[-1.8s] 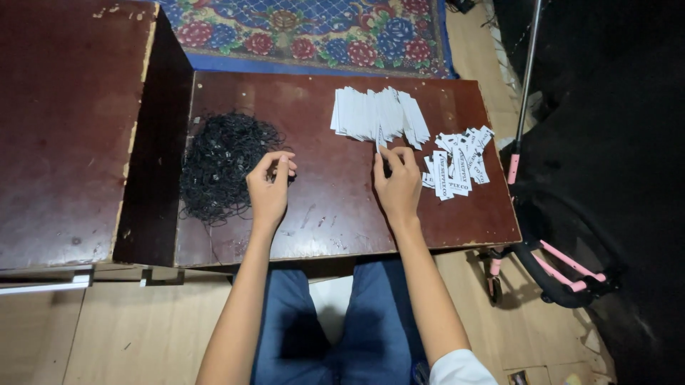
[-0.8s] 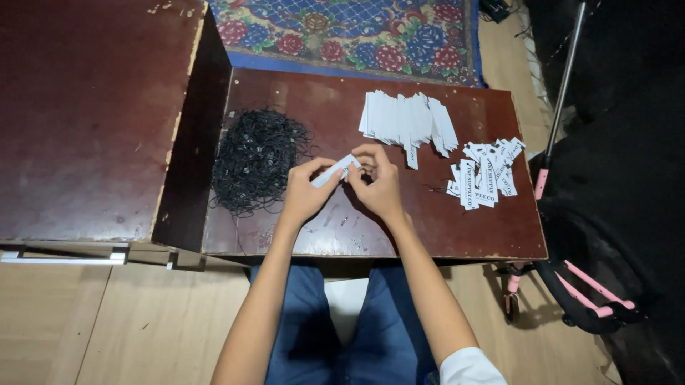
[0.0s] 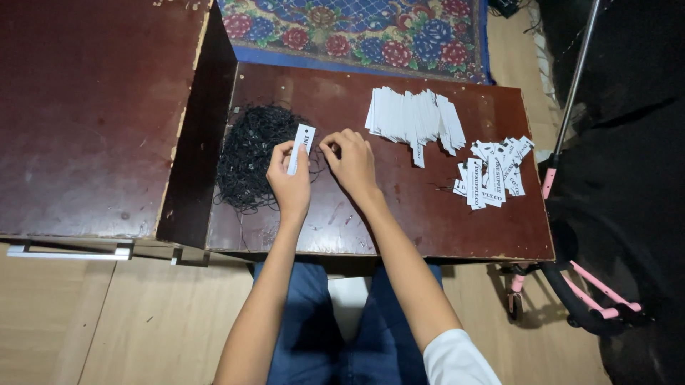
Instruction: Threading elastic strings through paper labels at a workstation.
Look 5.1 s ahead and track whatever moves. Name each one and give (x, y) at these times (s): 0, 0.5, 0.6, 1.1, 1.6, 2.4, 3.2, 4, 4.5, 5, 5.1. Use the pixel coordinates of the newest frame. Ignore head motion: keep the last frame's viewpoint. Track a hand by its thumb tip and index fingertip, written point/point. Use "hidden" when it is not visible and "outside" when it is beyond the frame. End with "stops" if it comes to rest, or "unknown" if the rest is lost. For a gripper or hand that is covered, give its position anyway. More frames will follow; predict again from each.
white paper label: (301, 150) (303, 149) (303, 149) (309, 151) (324, 156) (340, 172) (336, 169) (316, 154) stops
black elastic string: (319, 158) (361, 163) (367, 166) (358, 161) (358, 167) (354, 158) (363, 171) (358, 179) (345, 184) (325, 193) (325, 192)
left hand: (303, 148)/(301, 145) (304, 147)/(303, 145) (303, 147)/(303, 145) (311, 150)/(309, 146) (328, 154)/(326, 149) (351, 169)/(354, 164) (341, 166)/(343, 162) (316, 150)/(318, 147) (312, 146)/(317, 142) (318, 149)/(321, 145) (323, 149)/(325, 146)
right hand: (321, 149)/(323, 147) (371, 165)/(371, 165) (378, 172)/(379, 171) (377, 175)/(374, 168) (369, 163)/(368, 160) (360, 165)/(360, 156) (374, 162)/(375, 161) (395, 181)/(400, 179) (362, 203)/(364, 201) (360, 178)/(358, 166) (348, 163)/(350, 152)

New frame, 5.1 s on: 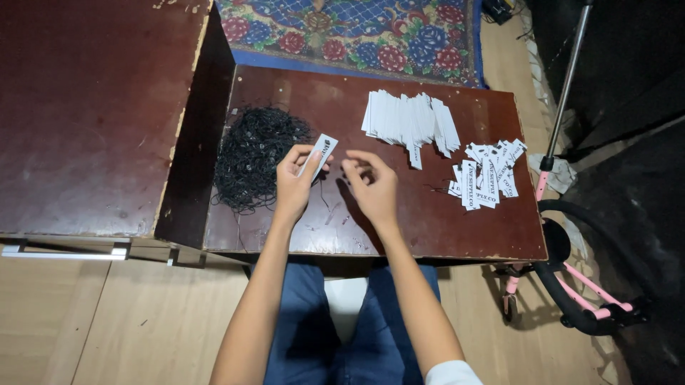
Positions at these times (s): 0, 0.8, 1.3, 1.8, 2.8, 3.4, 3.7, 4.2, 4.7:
white paper label: (318, 157) (368, 150) (372, 179) (379, 187) (474, 188) stops
black elastic string: (322, 194) (343, 173) (346, 171) (362, 170) hidden hidden hidden hidden hidden
white paper label: hidden hidden hidden hidden hidden (412, 153) (412, 153) (394, 154) (323, 163)
left hand: (320, 151)/(323, 148) (340, 167)/(340, 156) (330, 164)/(333, 158) (317, 154)/(326, 153) (313, 153)/(322, 152) (315, 153)/(323, 152) (315, 153)/(323, 153) (312, 151)/(323, 149) (333, 160)/(332, 151)
right hand: (345, 165)/(348, 154) (385, 150)/(382, 150) (382, 171)/(383, 166) (391, 180)/(396, 167) (483, 179)/(480, 175) (414, 171)/(415, 161) (414, 174)/(416, 167) (414, 176)/(411, 170) (342, 161)/(337, 140)

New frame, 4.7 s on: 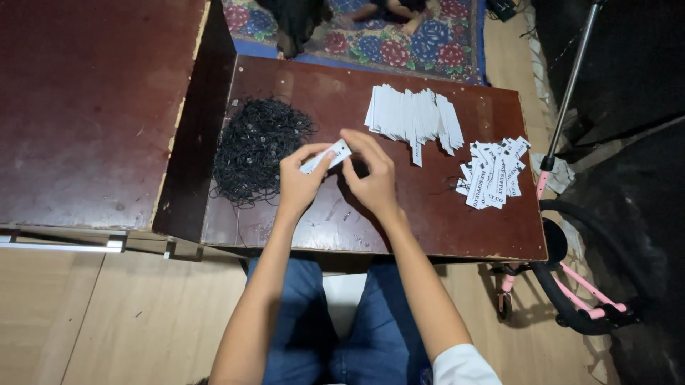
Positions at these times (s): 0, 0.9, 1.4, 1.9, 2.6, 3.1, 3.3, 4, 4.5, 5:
white paper label: (325, 157) (316, 150) (313, 150) stops
black elastic string: hidden (332, 159) (345, 155) (358, 164) (324, 163) (324, 162) (325, 162) (320, 166) (319, 163) (319, 160)
left hand: (336, 154)/(334, 144) (322, 143)/(317, 138) (320, 143)/(316, 139) (314, 143)/(311, 139) stops
right hand: (345, 156)/(341, 134) (340, 155)/(340, 152) (386, 142)/(385, 136) (419, 147)/(418, 141) (330, 174)/(331, 166) (333, 157)/(334, 159) (337, 156)/(335, 158) (325, 166)/(327, 165) (325, 160)/(328, 161) (325, 153)/(325, 154)

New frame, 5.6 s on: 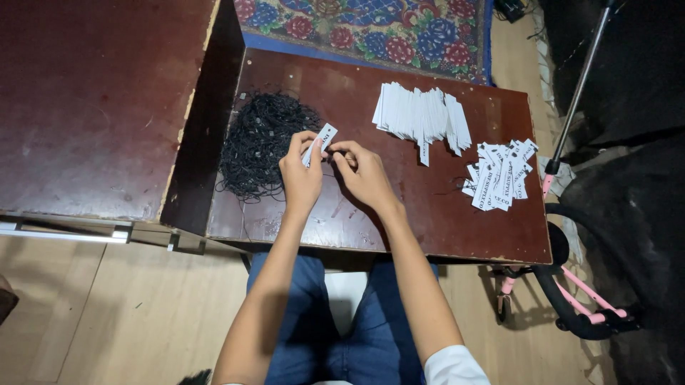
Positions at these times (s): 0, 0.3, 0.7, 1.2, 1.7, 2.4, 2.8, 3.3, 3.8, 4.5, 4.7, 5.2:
white paper label: (319, 144) (317, 144) (315, 141) (321, 148) (319, 148) (329, 152) (336, 156) (338, 159) (343, 161) (348, 167) (352, 171) (351, 173)
black elastic string: (330, 158) (327, 160) (329, 157) (333, 153) (333, 154) (353, 164) (376, 183) (376, 183) (383, 186) (369, 170) stops
left hand: (320, 140)/(320, 138) (317, 141)/(318, 136) (319, 150)/(316, 131) (329, 153)/(322, 135) (331, 153)/(323, 136) (335, 150)/(344, 141) (344, 156)/(345, 148) (346, 158)/(350, 153) (351, 163)/(354, 155) (359, 167)/(365, 159) (361, 170)/(370, 160) (363, 174)/(368, 161)
right hand: (337, 157)/(331, 150) (331, 164)/(329, 154) (335, 158)/(332, 152) (338, 156)/(335, 150) (337, 155)/(338, 152) (363, 159)/(363, 157) (403, 171)/(389, 152) (411, 189)/(408, 179) (413, 188)/(415, 187) (364, 167)/(365, 166) stops

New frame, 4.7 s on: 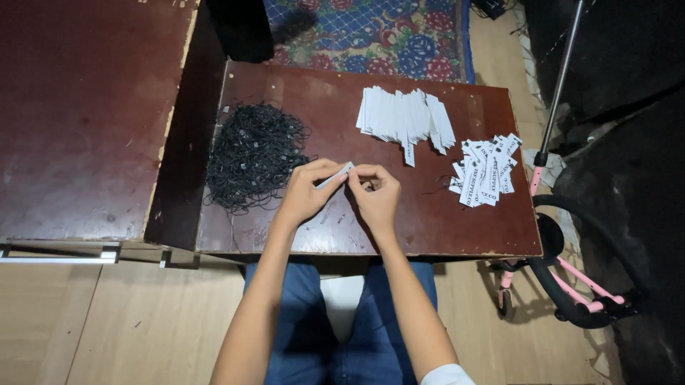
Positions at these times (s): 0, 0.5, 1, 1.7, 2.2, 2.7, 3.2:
white paper label: (336, 176) (336, 179) (335, 180) (334, 176) (325, 168) (322, 165) (321, 164)
black elastic string: (355, 178) (356, 179) (357, 180) (359, 176) (369, 173) (372, 174) (344, 178)
left hand: (346, 175)/(353, 165) (347, 179)/(351, 166) (349, 183)/(351, 170) (343, 177)/(343, 167) (334, 169)/(332, 160) (331, 163)/(328, 155) (331, 163)/(328, 154)
right hand: (350, 172)/(354, 169) (353, 172)/(350, 166) (355, 177)/(350, 176) (375, 169)/(376, 168) (397, 175)/(400, 172) (405, 186)/(408, 186) (410, 188)/(407, 173)

